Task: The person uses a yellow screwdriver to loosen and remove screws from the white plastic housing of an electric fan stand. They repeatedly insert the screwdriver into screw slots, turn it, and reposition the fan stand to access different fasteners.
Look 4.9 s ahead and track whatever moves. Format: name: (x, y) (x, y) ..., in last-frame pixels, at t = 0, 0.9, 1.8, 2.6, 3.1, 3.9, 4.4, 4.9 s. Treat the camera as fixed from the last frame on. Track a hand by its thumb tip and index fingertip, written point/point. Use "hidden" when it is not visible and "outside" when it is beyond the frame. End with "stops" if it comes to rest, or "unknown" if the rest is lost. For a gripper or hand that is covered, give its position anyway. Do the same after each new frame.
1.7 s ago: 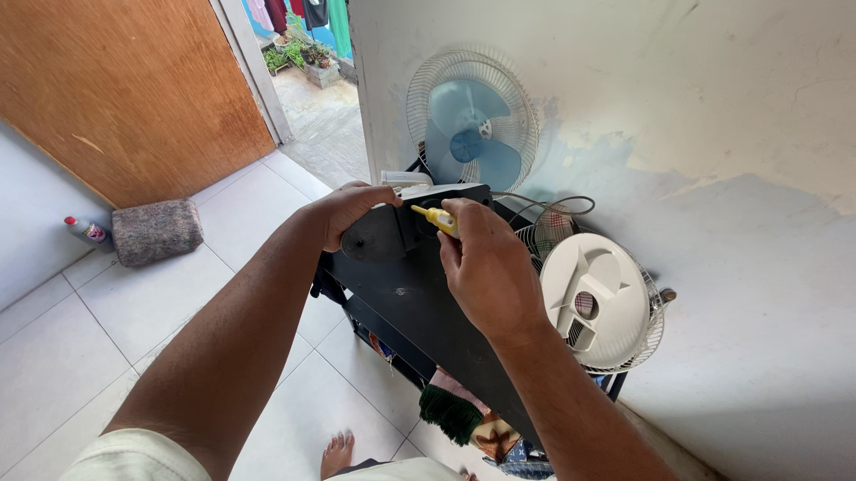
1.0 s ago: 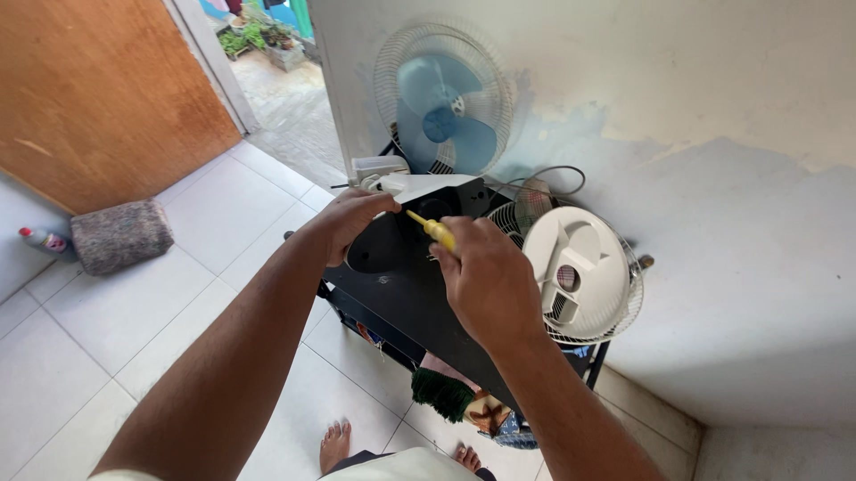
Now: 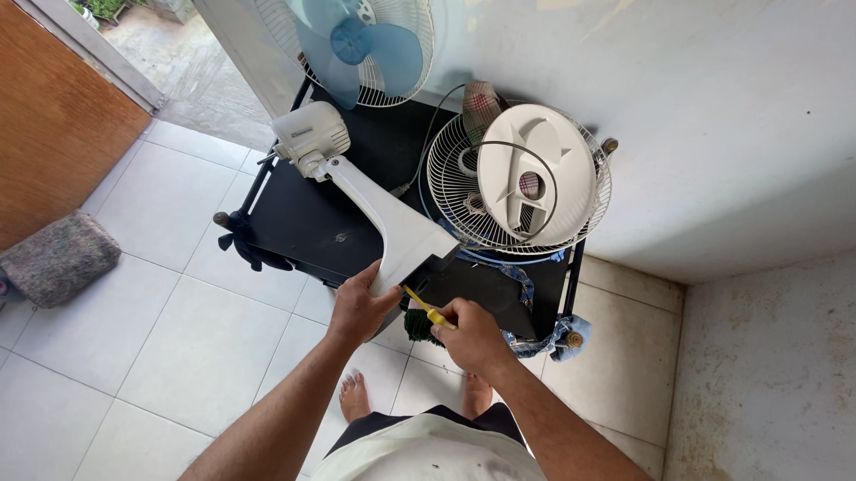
yellow screwdriver: (432, 313) (427, 319) (427, 326) (433, 332) (427, 325) (433, 315) stops
left hand: (400, 289)/(389, 261) (379, 283)/(366, 269) (411, 307)/(421, 304) (411, 306)/(417, 307) (388, 276)/(370, 249) (390, 274)/(374, 250) stops
right hand: (432, 327)/(440, 318) (431, 326)/(431, 332) (436, 348)/(442, 339) (442, 357)/(450, 345) (447, 334)/(438, 334) (459, 319)/(444, 325) (456, 316)/(441, 323) (447, 324)/(445, 317)

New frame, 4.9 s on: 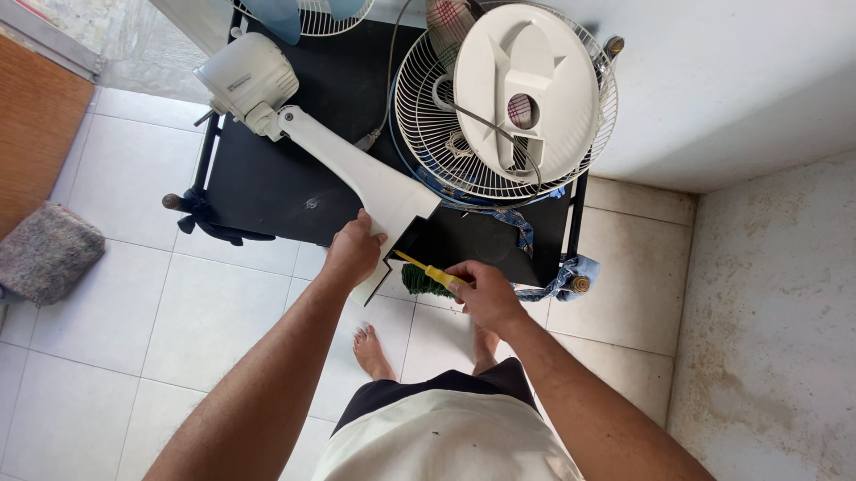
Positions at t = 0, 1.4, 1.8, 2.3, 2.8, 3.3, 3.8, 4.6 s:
left hand: (382, 235)/(361, 210) (384, 235)/(362, 210) (384, 236)/(361, 211) (385, 237)/(363, 213) (385, 239)/(365, 213) (383, 240)/(362, 214) (381, 240)/(362, 214) (376, 238)/(371, 243)
right hand: (450, 285)/(448, 278) (444, 291)/(449, 280) (444, 295)/(445, 289) (441, 273)/(436, 280) (449, 278)/(441, 280) (432, 286)/(433, 282) (446, 272)/(443, 295) (425, 301)/(430, 289)

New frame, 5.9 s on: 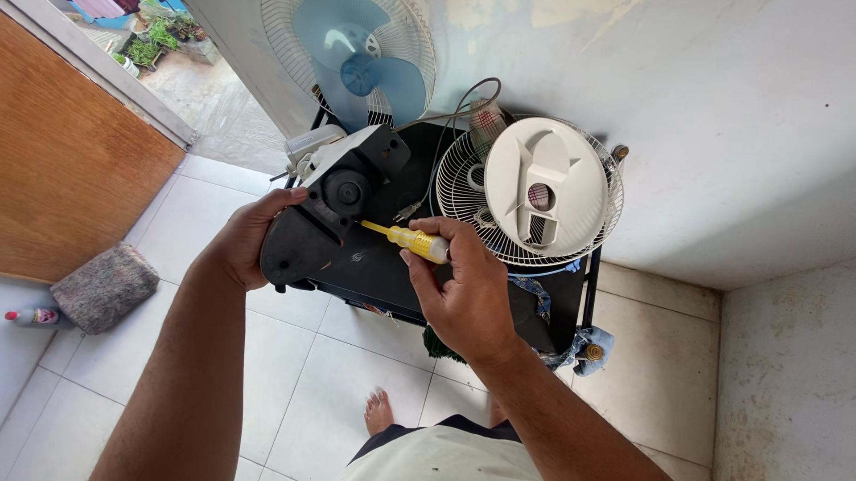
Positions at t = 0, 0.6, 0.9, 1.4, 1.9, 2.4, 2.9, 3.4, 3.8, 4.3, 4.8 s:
yellow screwdriver: (407, 238) (374, 247) (380, 245) (382, 246) (395, 251) (410, 249) (418, 251) (428, 244) (433, 242) (438, 233) (448, 233)
white fan stand with motor: (334, 180) (331, 188) (338, 190) (342, 188) (348, 189) (356, 184) (362, 180) (363, 177) (363, 178) (363, 173) (370, 174)
left hand: (301, 191)/(326, 208) (299, 200)/(325, 219) (310, 203)/(330, 222) (323, 209)/(342, 227) (335, 212)/(351, 231) (353, 212)/(362, 233) (360, 217)/(368, 236) (367, 210)/(374, 229) (369, 208)/(379, 227) (372, 206)/(384, 215) (394, 234)/(387, 188)
right hand: (403, 255)/(421, 227) (371, 265)/(386, 236) (375, 257)/(395, 232) (395, 264)/(390, 239) (367, 259)/(409, 209) (419, 263)/(426, 256) (432, 246)/(439, 249) (442, 249)/(456, 250) (413, 245)/(445, 214) (431, 242)/(450, 208) (446, 234)/(463, 207)

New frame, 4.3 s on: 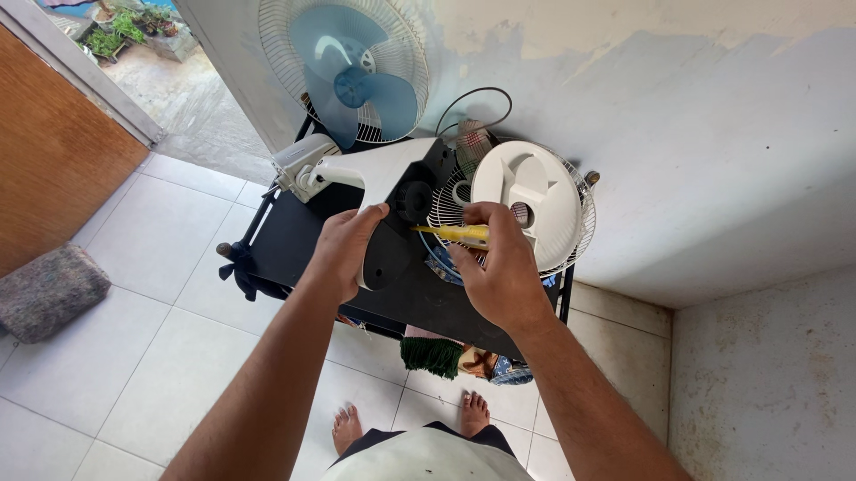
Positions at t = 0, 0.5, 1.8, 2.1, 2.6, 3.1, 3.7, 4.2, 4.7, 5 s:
yellow screwdriver: (455, 234) (463, 235) (470, 220) (465, 221) (474, 220) (476, 218) (483, 223) (473, 222) stops
white fan stand with motor: (374, 171) (382, 173) (388, 165) stops
left hand: (384, 205)/(391, 215) (404, 234)/(397, 188) (410, 224)/(399, 181) (411, 223)/(399, 180) (413, 226)/(402, 181) (409, 225)/(399, 178) (405, 226)/(394, 179) (403, 227)/(393, 181) (406, 228)/(397, 181) (409, 229)/(401, 182)
right hand: (448, 243)/(468, 211) (462, 236)/(477, 210) (470, 227)/(475, 198) (484, 222)/(495, 227) (475, 221)/(487, 207) (470, 217)/(486, 202) (491, 226)/(501, 211) (474, 221)/(486, 212) (468, 219)/(467, 207) (473, 223)/(473, 211)

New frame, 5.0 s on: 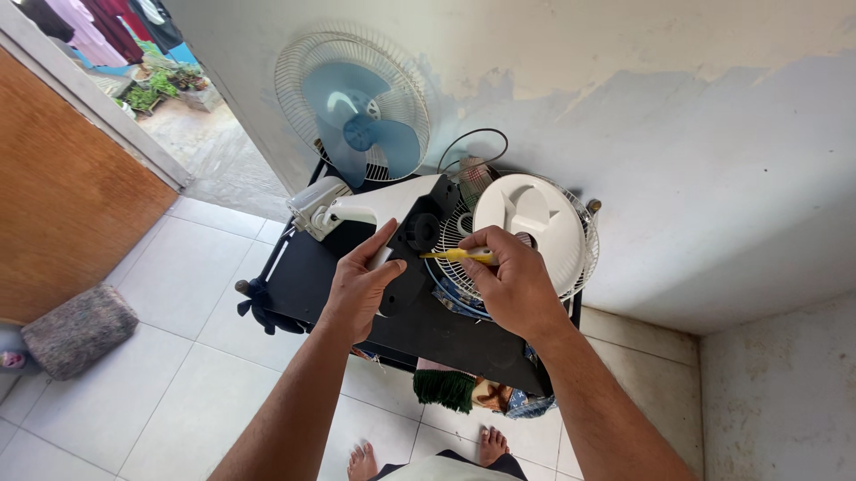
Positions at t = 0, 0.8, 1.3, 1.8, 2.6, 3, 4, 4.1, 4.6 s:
yellow screwdriver: (457, 254) (479, 259) (479, 245) (474, 246) (459, 255) (443, 257) (453, 240) (456, 247) (432, 250)
white fan stand with motor: (388, 208) (401, 210) (392, 203) (386, 211) (384, 216) (380, 217) (381, 210) (379, 216) (372, 218)
left hand: (405, 266)/(397, 223) (418, 265)/(405, 223) (389, 248)/(380, 210) (379, 253)/(370, 216) (384, 258)/(376, 220) (387, 260)/(379, 222) (387, 253)/(380, 214) (384, 256)/(377, 216) (379, 262)/(372, 222)
right hand: (461, 259)/(461, 247) (489, 266)/(487, 253) (482, 255)/(489, 236) (476, 259)/(482, 239) (462, 267)/(465, 251) (449, 258)/(466, 260) (460, 247)/(451, 237) (446, 258)/(456, 220) (452, 254)/(472, 260)

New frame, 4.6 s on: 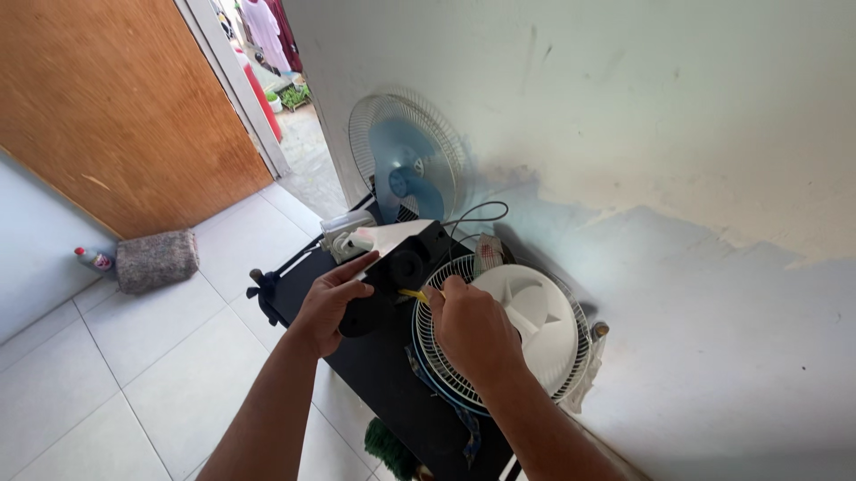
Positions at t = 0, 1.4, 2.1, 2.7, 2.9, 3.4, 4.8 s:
yellow screwdriver: (420, 295) (442, 299) (415, 292) (405, 288) (405, 290) (395, 286) (405, 304)
left hand: (370, 290)/(378, 252) (362, 283)/(368, 247) (342, 272)/(352, 243) (347, 274)/(354, 245) (346, 275)/(355, 246) (347, 275)/(356, 245) (357, 287)/(361, 253)
right hand: (436, 305)/(455, 318) (446, 310)/(452, 295) (416, 305)/(425, 287) (401, 298)/(421, 295) (404, 304)/(422, 298) (406, 293)/(400, 283) (402, 317)/(420, 292)

